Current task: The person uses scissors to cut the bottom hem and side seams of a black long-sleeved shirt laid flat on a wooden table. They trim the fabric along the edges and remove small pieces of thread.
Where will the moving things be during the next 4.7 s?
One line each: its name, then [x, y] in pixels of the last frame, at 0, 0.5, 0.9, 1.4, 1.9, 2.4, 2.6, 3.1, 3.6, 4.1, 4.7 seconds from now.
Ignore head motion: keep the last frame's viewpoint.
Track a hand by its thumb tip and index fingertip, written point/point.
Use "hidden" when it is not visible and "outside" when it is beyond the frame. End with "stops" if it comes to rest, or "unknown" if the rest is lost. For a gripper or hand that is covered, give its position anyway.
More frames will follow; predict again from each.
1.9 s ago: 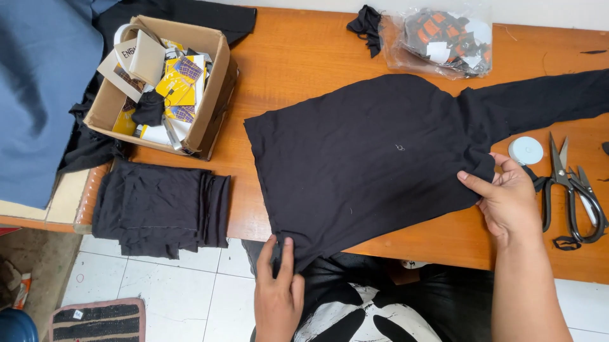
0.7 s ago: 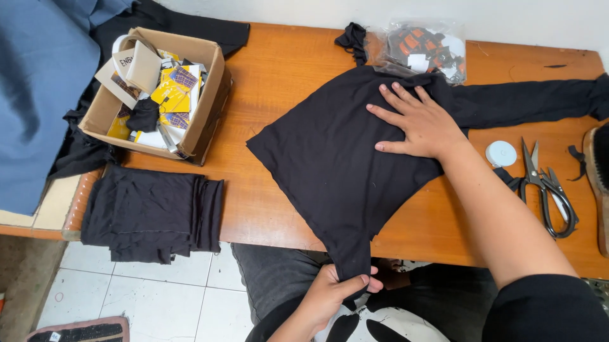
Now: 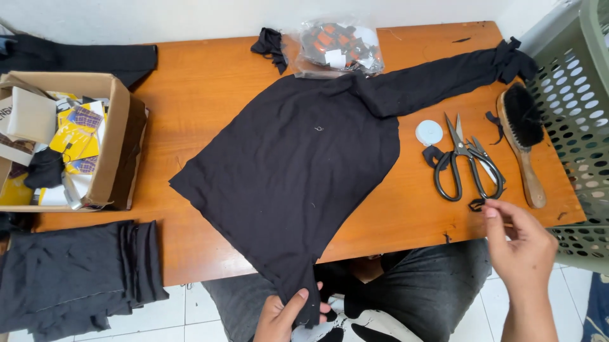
large black-handled scissors: [462, 152] [462, 157] [455, 183] [363, 305] [347, 298] [345, 298] [343, 298] [338, 292] [339, 295] [336, 293] [331, 292]
left hand: [306, 288]/[322, 289] [292, 276]/[270, 300] [307, 274]/[311, 274] [311, 272]/[314, 269] [311, 279]/[316, 274] [310, 280]/[312, 272] [305, 275]/[308, 269] [306, 278]/[303, 266] [299, 273]/[300, 263] [299, 275]/[297, 262] [301, 278]/[300, 265]
right hand: [491, 210]/[489, 202] [444, 189]/[484, 162] [475, 240]/[448, 177] [370, 310]/[358, 324] [388, 317]/[335, 309] [350, 318]/[337, 310] [349, 317]/[337, 311] [345, 300]/[332, 305] [345, 306]/[335, 309] [338, 313]/[332, 309] [336, 304]/[329, 308]

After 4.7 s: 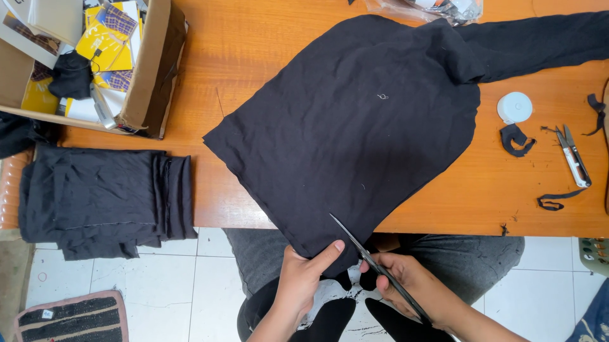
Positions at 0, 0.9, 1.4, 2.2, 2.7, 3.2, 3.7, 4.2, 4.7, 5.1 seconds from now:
black long-sleeved shirt: [356, 134] [354, 137] [354, 139] [352, 142] stops
large black-handled scissors: [372, 262] [369, 259] [369, 260] [367, 265] [365, 265] [365, 266] [362, 265] stops
left hand: [341, 242]/[337, 227] [343, 250]/[340, 236] [344, 253]/[339, 236] [327, 240]/[325, 225] [328, 239]/[323, 219] [325, 238]/[317, 219] [326, 240]/[320, 220] [328, 242]/[322, 223] stops
right hand: [375, 275]/[360, 276] [372, 265]/[357, 273] [367, 266]/[370, 281] [370, 299]/[355, 268] [364, 298]/[344, 266] [367, 285]/[349, 267] [357, 274]/[342, 261] [354, 276]/[344, 266] [352, 276]/[341, 268] [348, 275]/[343, 272]

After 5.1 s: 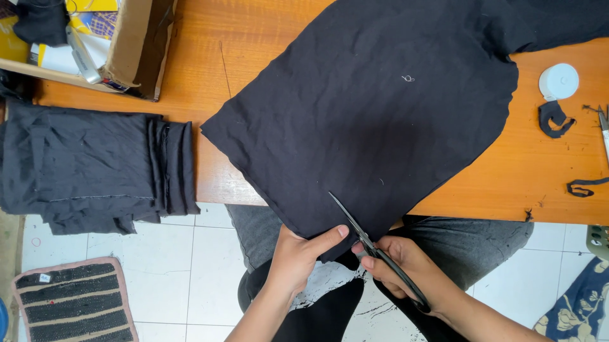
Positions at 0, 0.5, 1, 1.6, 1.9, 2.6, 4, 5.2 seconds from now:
black long-sleeved shirt: [375, 119] [375, 119] [376, 122] [376, 126] [375, 128] [376, 129] [417, 95] [412, 92]
large black-handled scissors: [370, 247] [368, 245] [370, 244] [367, 244] [365, 243] [365, 243] [427, 222] [396, 227]
left hand: [346, 227]/[335, 203] [345, 229]/[337, 207] [349, 233]/[344, 212] [349, 238]/[343, 212] [347, 240]/[344, 217] [346, 241]/[339, 213] [346, 209]/[301, 181] [327, 209]/[352, 188]
right hand: [361, 258]/[353, 254] [361, 251]/[355, 256] [360, 252]/[353, 259] [353, 255]/[397, 268] [358, 257]/[374, 257] [351, 262]/[387, 266] [428, 244]/[396, 231] [394, 241]/[376, 192]

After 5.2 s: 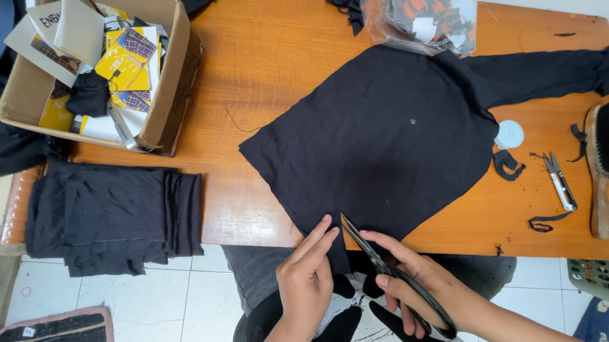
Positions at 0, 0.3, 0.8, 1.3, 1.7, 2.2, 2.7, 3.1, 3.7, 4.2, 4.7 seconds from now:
black long-sleeved shirt: [383, 149] [382, 149] [380, 150] [377, 151] [371, 151] [367, 154] [363, 155] [364, 155] [376, 154] [380, 154] [380, 150]
large black-handled scissors: [380, 263] [381, 256] [372, 248] [370, 250] [364, 249] [363, 251] [358, 250] [362, 255] [421, 228] [379, 271] [359, 246]
left hand: [318, 248]/[338, 229] [321, 248]/[329, 226] [326, 251]/[325, 233] [326, 214]/[304, 181] [326, 214]/[301, 180] [322, 216]/[296, 181] [321, 215]/[296, 180] [322, 217]/[295, 181] [328, 245]/[323, 234] [313, 253]/[321, 238] [312, 253]/[325, 235]
right hand: [379, 276]/[361, 232] [381, 260]/[361, 225] [369, 256]/[351, 220] [373, 256]/[350, 223] [372, 256]/[349, 222] [366, 260]/[351, 224] [370, 254]/[346, 221] [366, 267]/[348, 228] [436, 277]/[418, 203] [409, 290]/[363, 268] [371, 257]/[347, 244]

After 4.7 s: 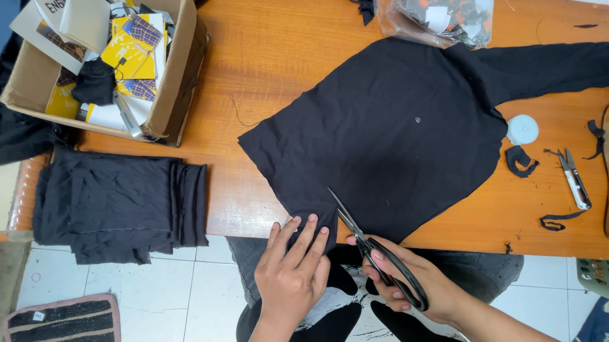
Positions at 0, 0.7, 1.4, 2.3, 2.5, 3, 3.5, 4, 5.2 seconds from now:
black long-sleeved shirt: [386, 144] [383, 146] [383, 144] [379, 144] [379, 143] [375, 145] [375, 147] [371, 147] [368, 148]
large black-handled scissors: [363, 241] [360, 236] [356, 231] [354, 228] [352, 225] [349, 228] [349, 223] [347, 226] [338, 213]
left hand: [314, 247]/[328, 229] [312, 247]/[325, 230] [310, 247]/[325, 230] [306, 251]/[324, 235] [306, 253]/[325, 237] [308, 255]/[323, 240] [309, 262]/[326, 247] [304, 263]/[322, 249] [300, 273]/[317, 259]
right hand: [374, 252]/[350, 238] [368, 246]/[345, 235] [360, 240]/[341, 239] [363, 228]/[344, 245] [360, 223]/[342, 242] [352, 231]/[345, 247] [355, 217]/[343, 244] [345, 231]/[341, 245] [340, 208]/[335, 238]

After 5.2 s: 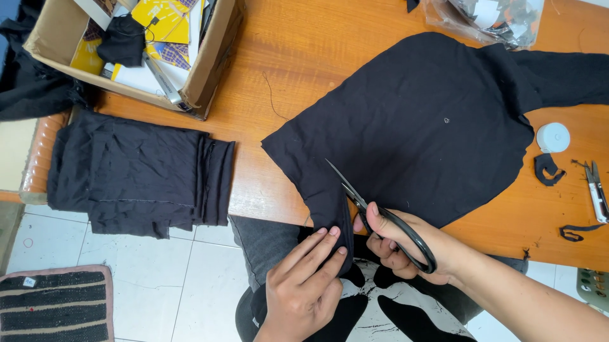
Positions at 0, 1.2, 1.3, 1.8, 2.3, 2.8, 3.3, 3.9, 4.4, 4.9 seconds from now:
black long-sleeved shirt: [411, 141] [406, 142] [405, 142] [401, 143] [401, 142] [401, 142] [404, 142] [402, 144] [399, 144] [394, 146]
large black-handled scissors: [364, 205] [352, 199] [352, 199] [347, 196] [345, 191] [342, 190] [339, 186] [332, 187] [326, 184] [321, 184]
left hand: [326, 264]/[347, 251] [322, 274]/[344, 261] [321, 273]/[344, 261] [320, 277]/[343, 266] [322, 282]/[346, 272] [326, 289]/[350, 282] [333, 291]/[354, 295] [335, 301]/[355, 302] [346, 309]/[354, 311] [351, 319]/[346, 327]
right hand: [369, 200]/[358, 231] [355, 197]/[351, 224] [355, 197]/[350, 223] [346, 197]/[347, 221] [347, 187]/[343, 218] [343, 187]/[343, 217] [343, 176]/[374, 217] [332, 188]/[334, 217] [324, 182]/[330, 212] [320, 181]/[327, 213]

